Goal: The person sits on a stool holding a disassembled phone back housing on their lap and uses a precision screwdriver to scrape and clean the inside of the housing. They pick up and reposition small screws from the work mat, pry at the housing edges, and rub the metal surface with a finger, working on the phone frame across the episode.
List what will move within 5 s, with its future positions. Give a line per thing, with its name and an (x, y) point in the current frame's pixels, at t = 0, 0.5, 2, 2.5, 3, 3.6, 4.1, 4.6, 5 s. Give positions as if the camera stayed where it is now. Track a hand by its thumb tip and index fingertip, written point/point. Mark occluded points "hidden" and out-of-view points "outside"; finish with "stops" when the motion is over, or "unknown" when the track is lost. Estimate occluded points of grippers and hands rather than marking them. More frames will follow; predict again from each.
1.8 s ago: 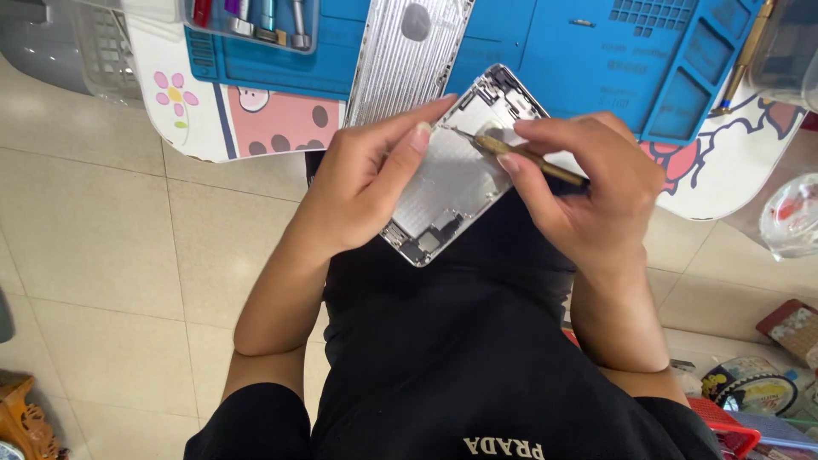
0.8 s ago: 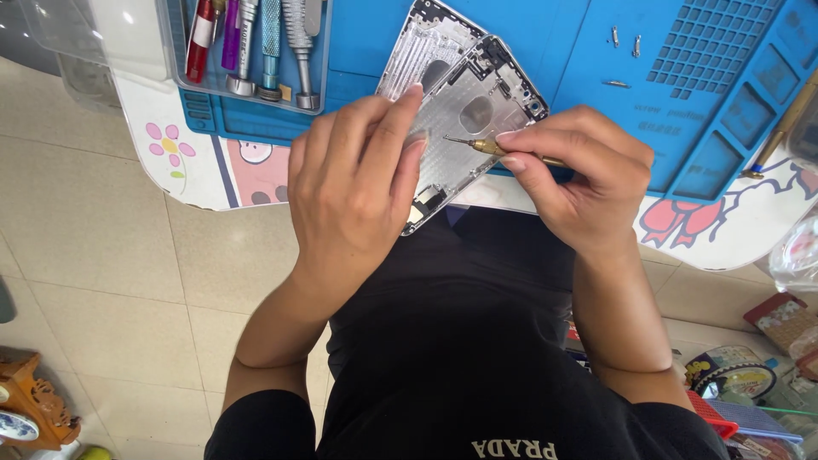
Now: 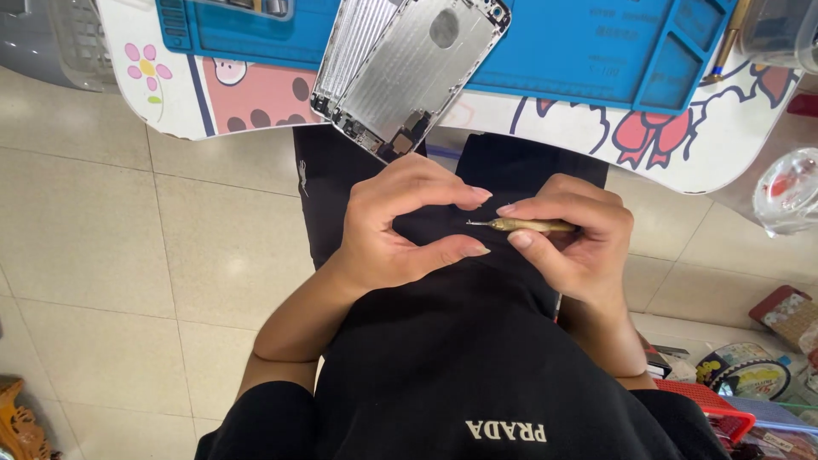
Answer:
gold precision screwdriver: (534, 225) (534, 254) (532, 265) (552, 255) (597, 179) (614, 212) (603, 227) (593, 227) (589, 221)
left hand: (483, 251)/(476, 196) (473, 266)/(466, 250) (473, 274)/(471, 265) (462, 264)/(465, 258) (489, 209)/(494, 191) (506, 240)/(495, 213) (501, 249)/(496, 220) (499, 247)/(494, 221) (497, 243)/(490, 216)
right hand: (510, 229)/(511, 207) (502, 258)/(506, 235) (508, 268)/(516, 246) (527, 261)/(535, 237) (582, 185)/(603, 167) (635, 224)/(619, 201) (618, 246)/(603, 217) (601, 246)/(592, 216) (594, 241)/(586, 212)

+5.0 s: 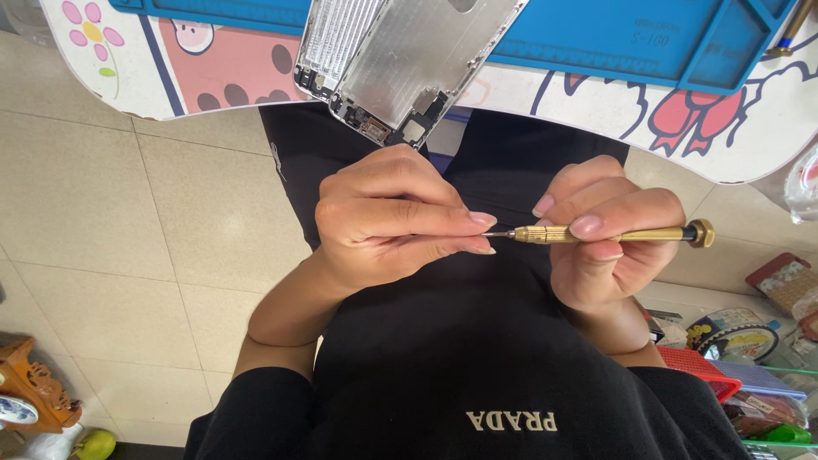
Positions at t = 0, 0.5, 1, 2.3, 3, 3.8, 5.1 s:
gold precision screwdriver: (596, 234) (585, 234) (582, 231) (619, 143) (636, 144) (636, 133) (617, 87)
left hand: (488, 253)/(481, 224) (482, 247)/(471, 221) (483, 247)/(469, 203) outside outside (416, 14)/outside (410, 13)/(392, 10)
right hand: (599, 260)/(592, 219) (587, 258)/(583, 221) (583, 257)/(580, 219) (612, 151)/(600, 132) (627, 147)/(616, 132) (623, 136)/(612, 122) (596, 107)/(579, 93)

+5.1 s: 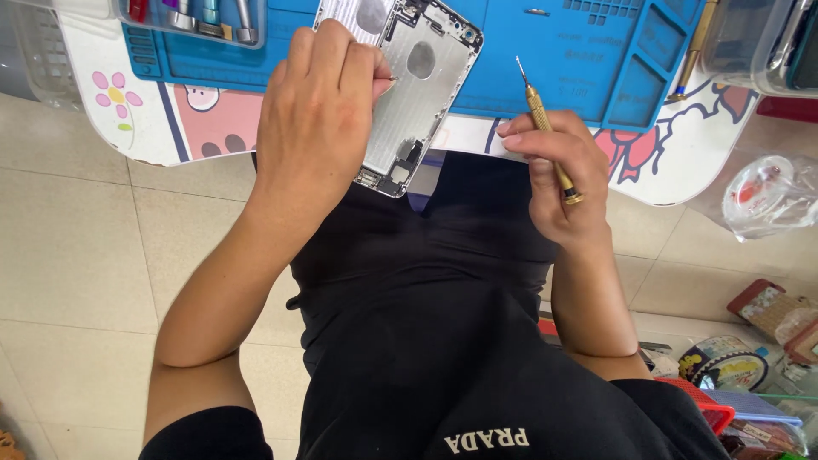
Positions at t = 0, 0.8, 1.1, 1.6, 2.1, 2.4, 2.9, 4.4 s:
silver phone back housing with black components: (412, 96) (412, 96) (412, 96) (412, 96) (412, 96) (412, 96) (412, 96) (439, 31)
gold precision screwdriver: (546, 133) (506, 116) (523, 131) (532, 160) (511, 227) (497, 240) (509, 240) (563, 95)
tiny metal phone part: hidden (451, 137) (462, 151) (472, 186) (444, 246) (435, 251) (445, 247) hidden
left hand: (384, 82)/(370, 80) (444, 140)/(425, 129) (448, 133)/(439, 123) (467, 198)/(457, 175) (447, 254)/(428, 245) (431, 258)/(419, 251) (437, 252)/(426, 246) (450, 149)/(388, 12)
right hand: (532, 148)/(519, 138) (462, 140)/(497, 130) (481, 144)/(512, 146) (488, 179)/(524, 180) (459, 237)/(497, 242) (453, 246)/(487, 256) (449, 241)/(488, 255) (514, 124)/(551, 115)

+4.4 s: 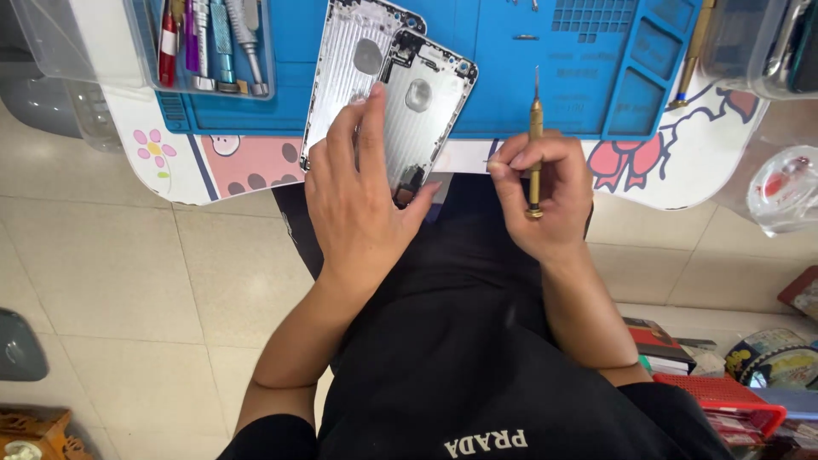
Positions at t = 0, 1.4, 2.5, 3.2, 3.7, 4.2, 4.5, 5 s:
silver phone back housing with black components: (409, 121) (464, 315) (476, 314) (480, 327) (495, 317) (480, 337) (470, 340) (464, 335)
gold precision screwdriver: (536, 146) (490, 275) (535, 301) (554, 313) (546, 319) (546, 351) (540, 369) (532, 360)
left hand: (439, 195)/(373, 97) (459, 320)/(482, 281) (464, 278)/(483, 268) (459, 287)/(478, 263) (458, 278)/(479, 256) (463, 291)/(489, 279) (465, 300)/(491, 289) (465, 296)/(491, 288)
right hand: (496, 171)/(525, 165) (482, 287)/(482, 280) (521, 306)/(518, 297) (551, 346)/(541, 309) (544, 348)/(527, 299) (552, 346)/(535, 334) (545, 361)/(528, 349) (529, 349)/(522, 336)

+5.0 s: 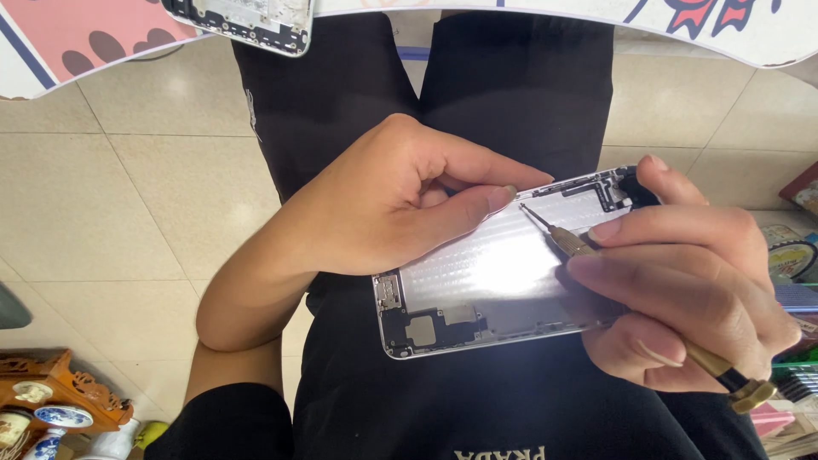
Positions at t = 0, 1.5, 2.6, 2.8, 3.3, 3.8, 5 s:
silver phone back housing with black components: (514, 266) (538, 324) (576, 310) (573, 308) (568, 304) (568, 299) (546, 216)
gold precision screwdriver: (626, 296) (626, 346) (623, 343) (621, 340) (617, 330) (614, 324) (576, 223)
left hand: (503, 199)/(546, 182) (503, 256)/(587, 216) (527, 249)/(595, 203) (526, 247)/(593, 202) (529, 241)/(589, 203) (529, 237)/(590, 198) (488, 160)/(538, 116)
right hand: (624, 280)/(602, 257) (592, 335)/(604, 323) (617, 398)/(634, 366) (608, 386)/(627, 359) (602, 361)/(627, 349) (601, 358)/(623, 348) (568, 227)/(585, 215)

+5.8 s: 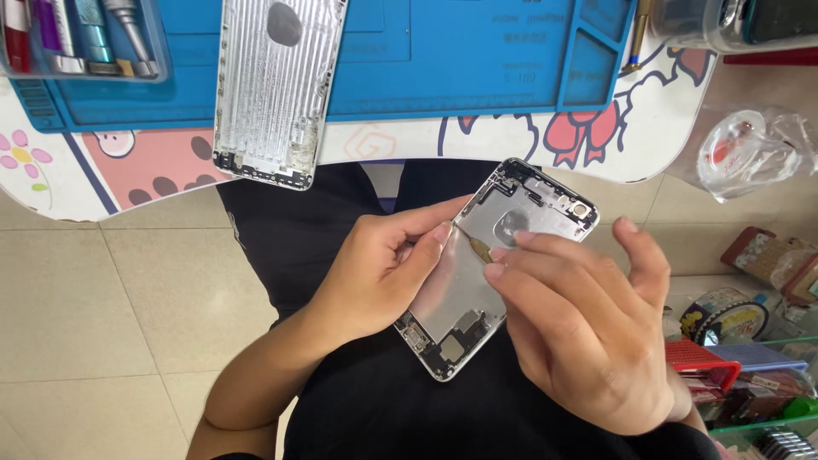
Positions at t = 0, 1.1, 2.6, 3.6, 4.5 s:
silver phone back housing with black components: (488, 266) (496, 258) (421, 236) (253, 98) (282, 73)
gold precision screwdriver: (504, 271) (524, 260) (592, 277) (485, 83) (492, 93)
left hand: (444, 230)/(473, 196) (451, 226)/(477, 192) (362, 224)/(376, 162) (280, 157)/(181, 70) (340, 168)/(237, 78)
right hand: (502, 279)/(504, 267) (511, 270)/(528, 244) (584, 280)/(602, 241) (492, 95)/(488, 80) (506, 99)/(501, 84)

